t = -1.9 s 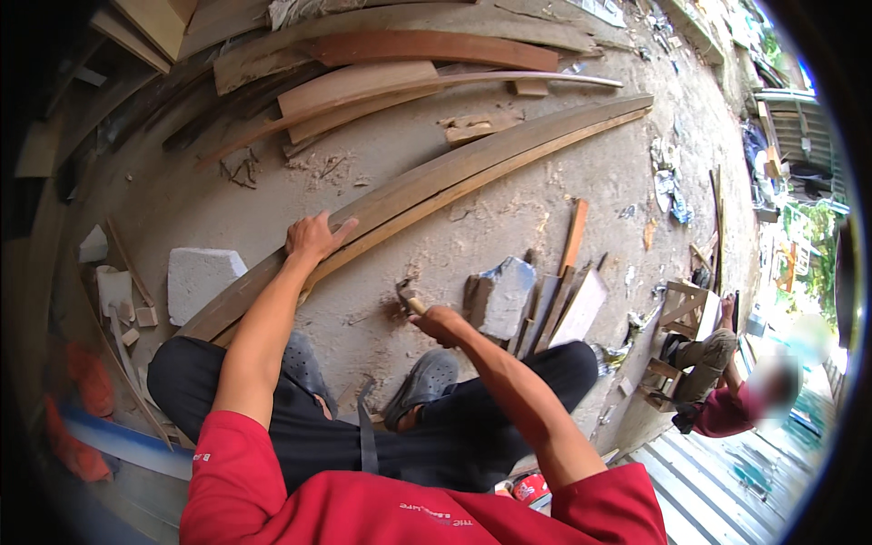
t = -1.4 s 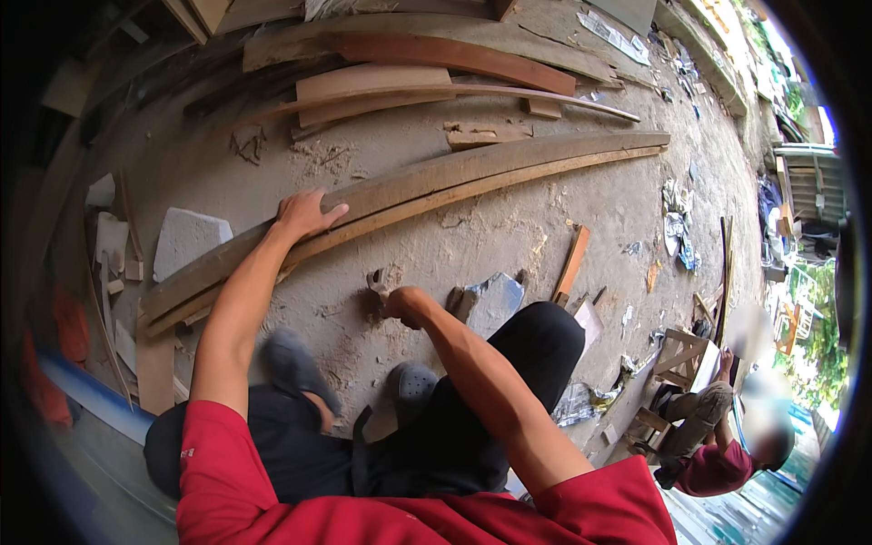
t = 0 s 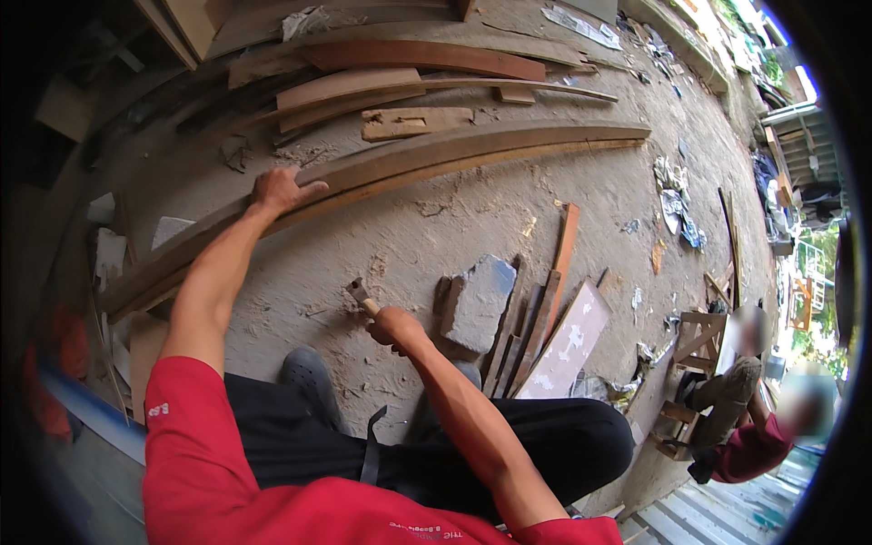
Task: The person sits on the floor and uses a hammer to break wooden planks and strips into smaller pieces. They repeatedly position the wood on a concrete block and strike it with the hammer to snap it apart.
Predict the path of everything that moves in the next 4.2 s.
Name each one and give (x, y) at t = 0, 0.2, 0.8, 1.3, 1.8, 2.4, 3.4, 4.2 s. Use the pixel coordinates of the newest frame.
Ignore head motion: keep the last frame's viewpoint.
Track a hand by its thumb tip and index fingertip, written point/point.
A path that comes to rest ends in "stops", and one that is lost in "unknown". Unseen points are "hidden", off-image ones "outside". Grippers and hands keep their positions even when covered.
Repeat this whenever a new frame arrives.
claw hammer with wooden handle: (368, 304) (369, 306) (424, 190) (408, 142) (420, 117) (501, 126) (573, 204) (579, 220)
thick wooden beam with attached block: (381, 163) (372, 171) (341, 180) (324, 186) (319, 190) (345, 193) (434, 230) (461, 189)
long thin wooden strip: (386, 185) (377, 192) (346, 205) (330, 210) (326, 215) (353, 203) (429, 208) (452, 208)
short thin wood piece: hidden hidden (187, 288) (205, 281) (203, 287) hidden hidden hidden
left hand: (326, 186)/(294, 178) (328, 196)/(296, 183) (334, 196)/(302, 184) (336, 196)/(299, 194) (334, 201)/(298, 200) (327, 217)/(306, 193) (398, 280)/(393, 250) (428, 210)/(418, 193)
right hand: (375, 327)/(381, 333) (380, 328)/(388, 333) (423, 210)/(452, 205) (396, 158)/(409, 176) (400, 130)/(410, 157) (496, 142)/(521, 159) (571, 218)/(586, 248) (578, 233)/(592, 263)

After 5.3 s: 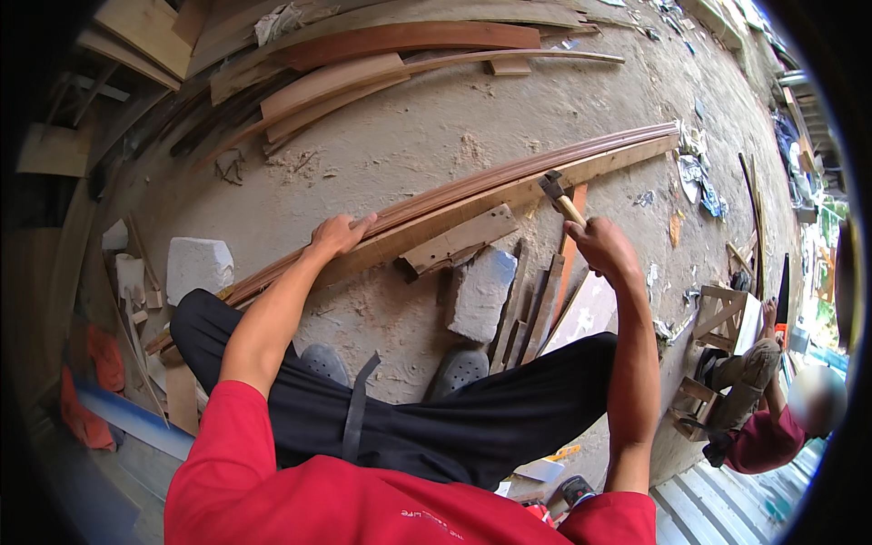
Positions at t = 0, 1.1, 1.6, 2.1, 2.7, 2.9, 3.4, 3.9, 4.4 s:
claw hammer with wooden handle: (565, 206) (548, 200) (545, 192) (552, 188) (497, 227) (454, 217) (411, 202) (424, 209) (421, 222)
thick wooden beam with attached block: (416, 234) (429, 226) (412, 221) (377, 170) (352, 179) (341, 179) (316, 187) (322, 184) (325, 182)
long thin wooden strip: (409, 211) (423, 205) (405, 202) (383, 190) (361, 201) (350, 207) (327, 216) (333, 212) (334, 209)
short thin wood piece: hidden hidden hidden hidden (174, 326) (160, 345) (150, 345) (165, 337) (162, 335)
left hand: (380, 224)/(355, 225) (375, 279)/(368, 239) (353, 264)/(365, 224) (332, 203)/(329, 177) (333, 195)/(302, 194) (331, 193)/(294, 196) (328, 191)/(288, 193) (329, 188)/(291, 190) (330, 183)/(291, 188)
right hand: (567, 223)/(589, 250) (550, 223)/(568, 236) (548, 211)/(566, 230) (554, 204)/(570, 234) (495, 245)/(514, 268) (444, 242)/(464, 261) (396, 223)/(411, 233) (412, 228)/(421, 234) (417, 244)/(428, 244)

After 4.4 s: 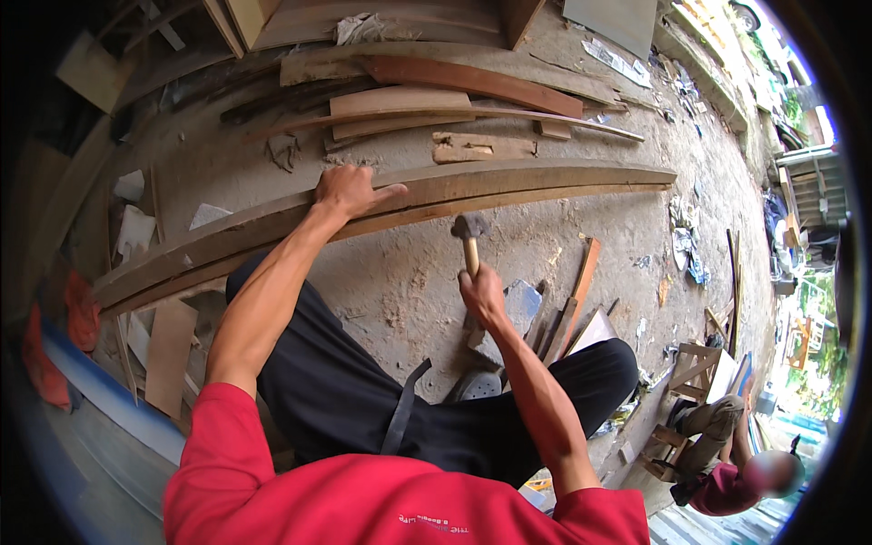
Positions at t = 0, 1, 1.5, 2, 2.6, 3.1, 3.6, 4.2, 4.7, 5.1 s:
claw hammer with wooden handle: (470, 248) (493, 231) (570, 194) (550, 243) (521, 247) (523, 271) (608, 260) (601, 238) (578, 235) (652, 242)
thick wooden beam with attached block: (398, 191) (391, 186) (380, 190) (403, 182) (367, 213) (418, 209) (448, 185) (444, 183) (442, 179) (438, 164)
long thin wooden strip: (401, 218) (396, 216) (509, 200) (598, 193) (561, 212) (531, 212) (566, 193) (497, 204) (478, 199) (355, 217)
left hand: (407, 193)/(359, 188) (403, 189)/(354, 185) (395, 185)/(347, 180) (306, 198)/(273, 184) (234, 243)/(216, 226) (436, 206)/(413, 180) (431, 197)/(393, 171) (413, 201)/(373, 172) (407, 200)/(368, 172) (410, 184)/(368, 156)
right hand: (464, 266)/(471, 269) (475, 244)/(477, 252) (534, 199)/(536, 221) (534, 268)/(534, 274) (508, 271)/(510, 276) (514, 294)/(514, 300) (588, 269)/(584, 282) (590, 246)/(586, 257) (570, 252)/(568, 259) (625, 243)/(620, 261)

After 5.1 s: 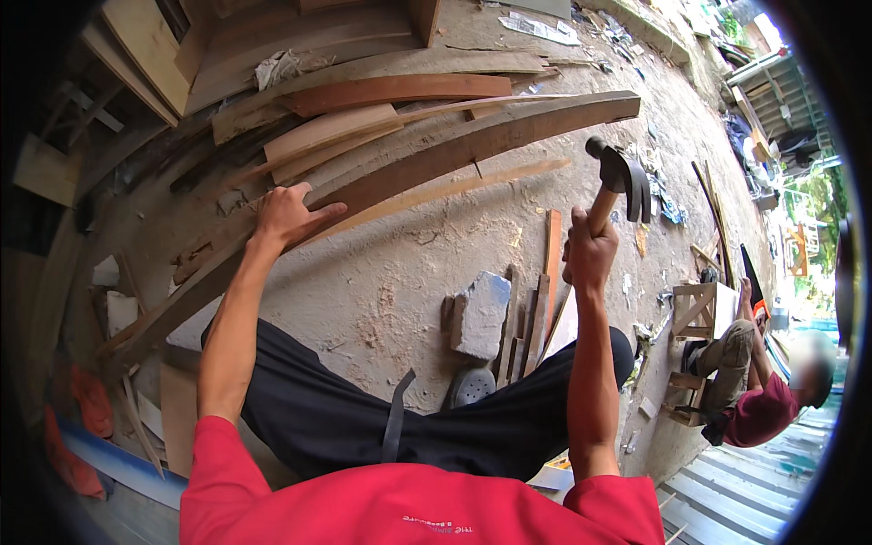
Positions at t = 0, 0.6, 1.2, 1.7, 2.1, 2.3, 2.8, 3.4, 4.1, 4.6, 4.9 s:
claw hammer with wooden handle: (605, 200) (491, 185) (441, 249) (449, 247) (462, 266) (502, 254) (780, 113) hidden outside outside outside
thick wooden beam with attached block: (371, 183) (324, 276) (307, 318) (280, 311) (321, 294) (323, 271) hidden hidden hidden hidden hidden
left hand: (346, 210)/(306, 193) (379, 272)/(341, 245) (366, 285)/(335, 274) (213, 327)/(242, 312) (213, 350)/(230, 314) (165, 360)/(188, 318) unknown
right hand: (576, 209)/(576, 229) (489, 214)/(497, 184) (450, 263)/(460, 246) (456, 252)/(456, 237) (481, 255)/(476, 247) (517, 252)/(519, 237) (791, 135)/(777, 137) unknown

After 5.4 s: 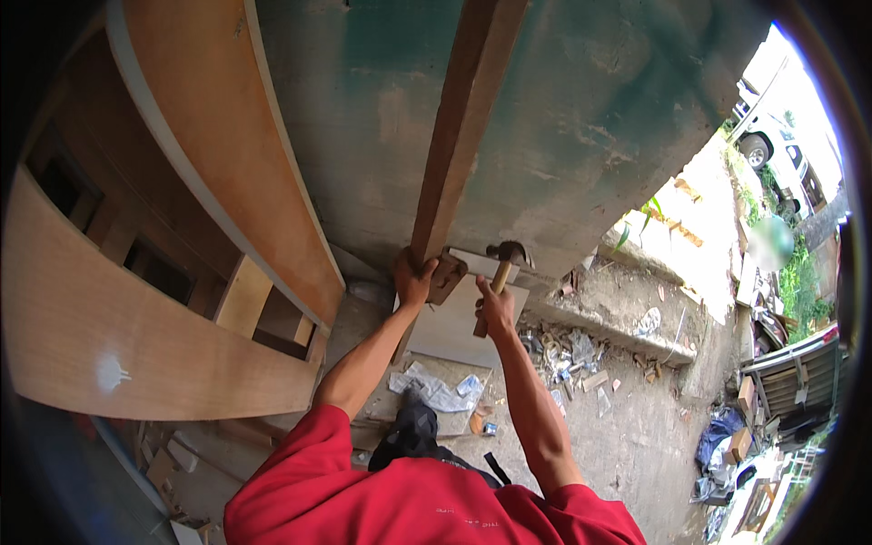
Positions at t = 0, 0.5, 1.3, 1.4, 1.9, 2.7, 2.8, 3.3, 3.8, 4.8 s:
claw hammer with wooden handle: (501, 274) (483, 280) (406, 341) (367, 382) (290, 496) (184, 505) (170, 500) (165, 512) (147, 486) (206, 455)
thick wooden beam with attached block: (429, 232) (401, 178) (377, 237) (377, 237) (377, 237) (377, 237) (377, 237) (377, 237) hidden hidden
left hand: (438, 263)/(415, 251) (418, 221)/(384, 220) (380, 353)/(386, 359) (354, 404)/(366, 409) (300, 515)/(307, 514) outside/(224, 544) outside/(219, 544) (167, 541)/(175, 543) (140, 501)/(145, 504) (157, 424)/(151, 419)
right hand: (478, 277)/(483, 289) (465, 286)/(471, 297) (396, 359)/(406, 365) (363, 403)/(376, 404) (305, 513)/(313, 507) (196, 516)/(202, 512) (185, 515)/(191, 513) (168, 521)/(174, 521) (149, 496)/(154, 498) (208, 461)/(208, 454)

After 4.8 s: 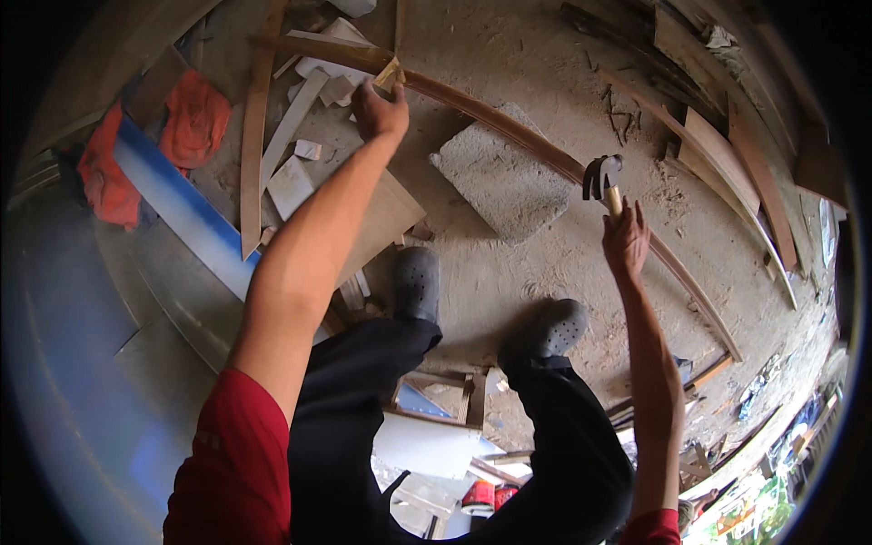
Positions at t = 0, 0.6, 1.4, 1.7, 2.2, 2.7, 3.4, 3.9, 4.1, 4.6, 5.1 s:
claw hammer with wooden handle: (610, 198) (617, 209) (668, 321) (639, 334) (631, 319) (639, 304) (643, 308) (665, 307) (664, 307) (618, 335) (613, 381)
long thin wooden strip: (538, 147) (533, 146) (528, 106) (529, 119) (468, 76) (458, 54) (443, 111) (511, 149) (564, 126) (616, 176) (628, 246)
short thin wood piece: (390, 75) (402, 92) (209, 112) (225, 117) (151, 159) (261, 105) (295, 231) (295, 231) (295, 231) (295, 231) hidden
short thin wood piece: hidden hidden hidden (135, 125) (96, 127) (114, 98) (146, 136) (182, 198) (203, 219) (375, 276) (375, 276)
left hand: (400, 83)/(369, 73) (331, 68)/(328, 70) (207, 75)/(258, 62) (168, 130)/(205, 99) (151, 135)/(172, 103) (200, 107)/(227, 74) (142, 175)/(145, 161) (160, 224)/(173, 209) (161, 206)/(186, 208) (368, 205)/(308, 118) (440, 195)/(450, 89)
right hand: (609, 216)/(626, 196) (626, 230)/(636, 224) (690, 342)/(692, 335) (672, 341)/(674, 335) (666, 326)/(667, 323) (668, 316)/(668, 309) (673, 316)/(670, 312) (694, 315)/(690, 303) (692, 318)/(689, 306) (646, 334)/(647, 332) (644, 375)/(645, 379)

